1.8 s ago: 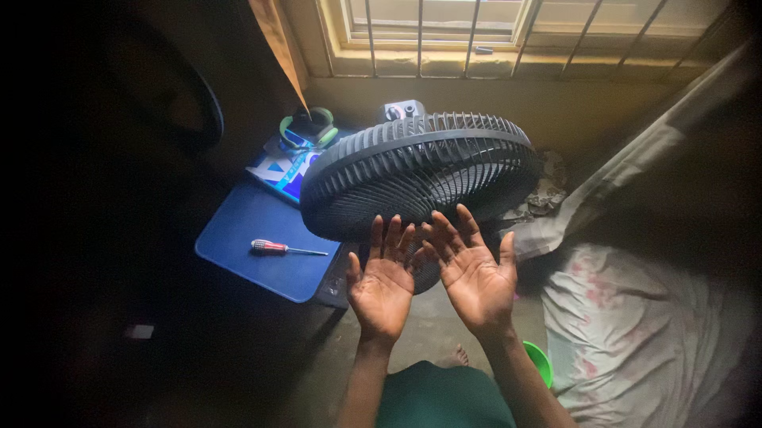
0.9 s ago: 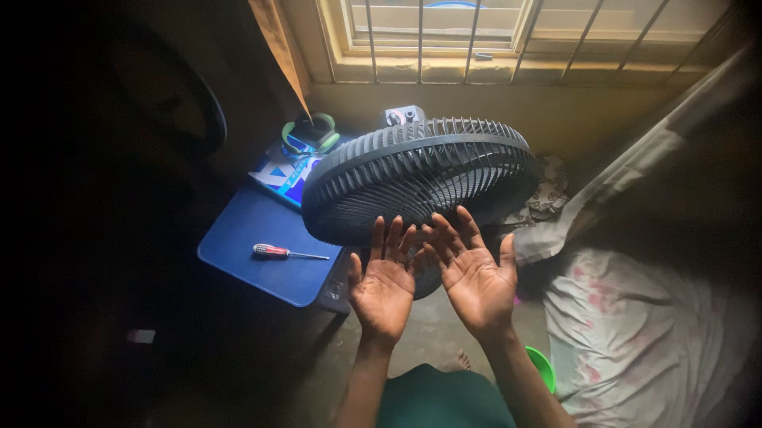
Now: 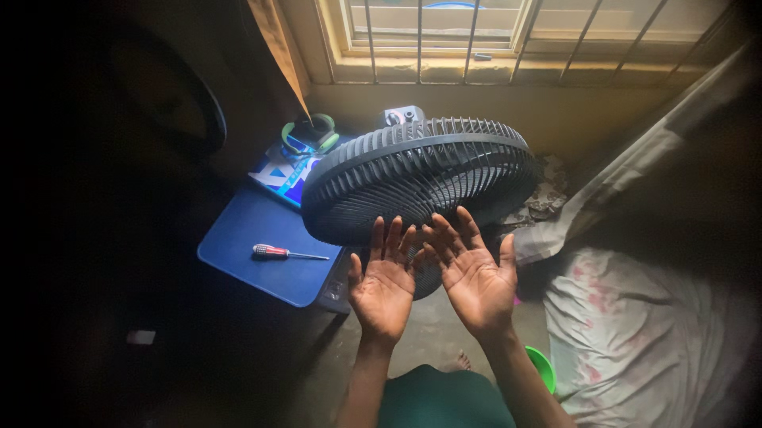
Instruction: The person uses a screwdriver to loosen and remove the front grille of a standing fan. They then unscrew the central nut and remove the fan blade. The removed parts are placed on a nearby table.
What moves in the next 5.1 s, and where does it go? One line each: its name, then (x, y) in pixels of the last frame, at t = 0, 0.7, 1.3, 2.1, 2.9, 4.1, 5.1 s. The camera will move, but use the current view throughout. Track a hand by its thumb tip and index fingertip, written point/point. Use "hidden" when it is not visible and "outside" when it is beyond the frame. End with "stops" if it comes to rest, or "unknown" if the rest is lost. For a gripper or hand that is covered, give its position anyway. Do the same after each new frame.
left hand: (352, 256)/(381, 220) (396, 251)/(405, 229) (392, 195)/(379, 140) (389, 197)/(373, 135) (391, 200)/(372, 140) (396, 202)/(368, 142) (383, 214)/(350, 137)
right hand: (514, 233)/(458, 209) (464, 232)/(451, 213) (441, 177)/(450, 147) (434, 174)/(449, 144) (437, 173)/(448, 144) (416, 194)/(429, 121) (429, 192)/(427, 111)

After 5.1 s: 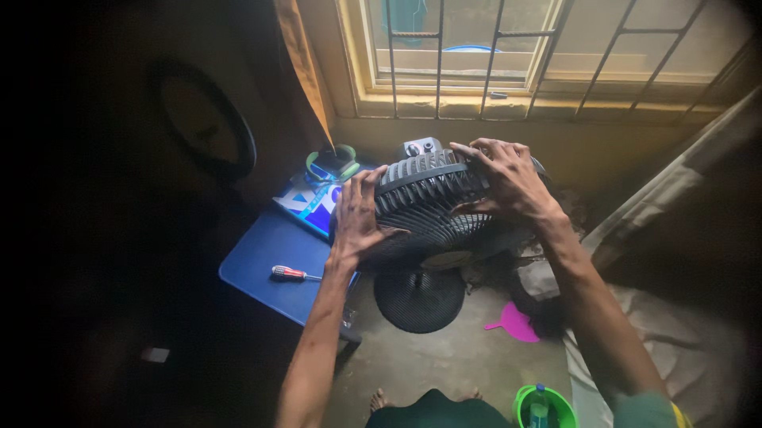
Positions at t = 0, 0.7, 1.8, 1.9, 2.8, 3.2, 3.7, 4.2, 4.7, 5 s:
screwdriver with stars-and-stripes handle: (305, 276) (305, 276) (305, 276) (305, 276) (305, 276) (293, 295) (307, 321) (382, 320) (539, 319) (542, 315)
left hand: (409, 238)/(382, 165) (400, 236)/(376, 171) (377, 270)/(341, 227) (360, 283)/(330, 252) (333, 325)/(311, 310) (330, 327)/(307, 303) (318, 337)/(322, 325) (400, 341)/(398, 325) (475, 223)/(463, 180) (479, 219)/(472, 172)
right hand: (454, 218)/(454, 144) (453, 222)/(449, 152) (398, 292)/(404, 279) (370, 309)/(371, 296) (346, 317)/(340, 300) (347, 314)/(349, 309) (365, 339)/(369, 345) (413, 308)/(403, 316) (507, 254)/(493, 262) (505, 286)/(482, 273)

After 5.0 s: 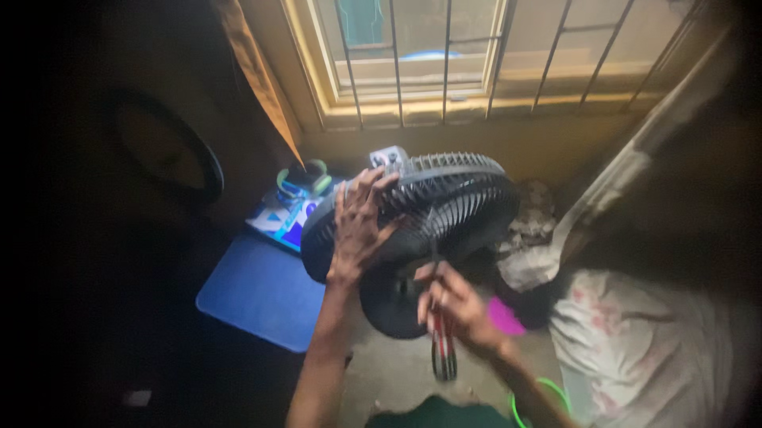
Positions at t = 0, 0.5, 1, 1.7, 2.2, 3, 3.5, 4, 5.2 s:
screwdriver with stars-and-stripes handle: (439, 311) (409, 317) (411, 284) (419, 285) (422, 281) stops
left hand: (409, 220)/(395, 175) (410, 221)/(395, 175) (413, 222)/(390, 183) (406, 224)/(390, 194) (404, 224)/(386, 189) stops
right hand: (432, 285)/(415, 273) (422, 319)/(400, 305) (422, 294)/(410, 263) (425, 285)/(410, 268) (437, 284)/(407, 277) (437, 285)/(425, 287) (441, 282)/(419, 290) (443, 283)/(418, 296) (443, 277)/(413, 293)

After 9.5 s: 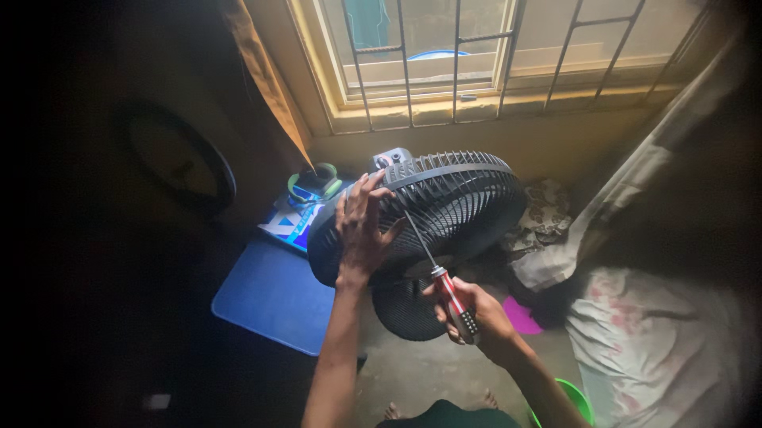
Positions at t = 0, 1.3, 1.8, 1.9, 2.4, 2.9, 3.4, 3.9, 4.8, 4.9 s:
screwdriver with stars-and-stripes handle: (439, 275) (494, 273) (525, 263) (526, 263) (520, 256) stops
left hand: (409, 222)/(387, 184) (406, 222)/(389, 183) (495, 200)/(492, 150) (498, 202)/(495, 160) (497, 200)/(497, 164) (495, 202)/(493, 171) stops
right hand: (455, 284)/(433, 295) (505, 288)/(484, 282) (535, 274)/(512, 269) (538, 271)/(513, 267) (531, 264)/(507, 260) (531, 263)/(515, 267) (531, 264)/(513, 267) (537, 266)/(508, 269) (536, 264)/(505, 264) (527, 265)/(507, 263)

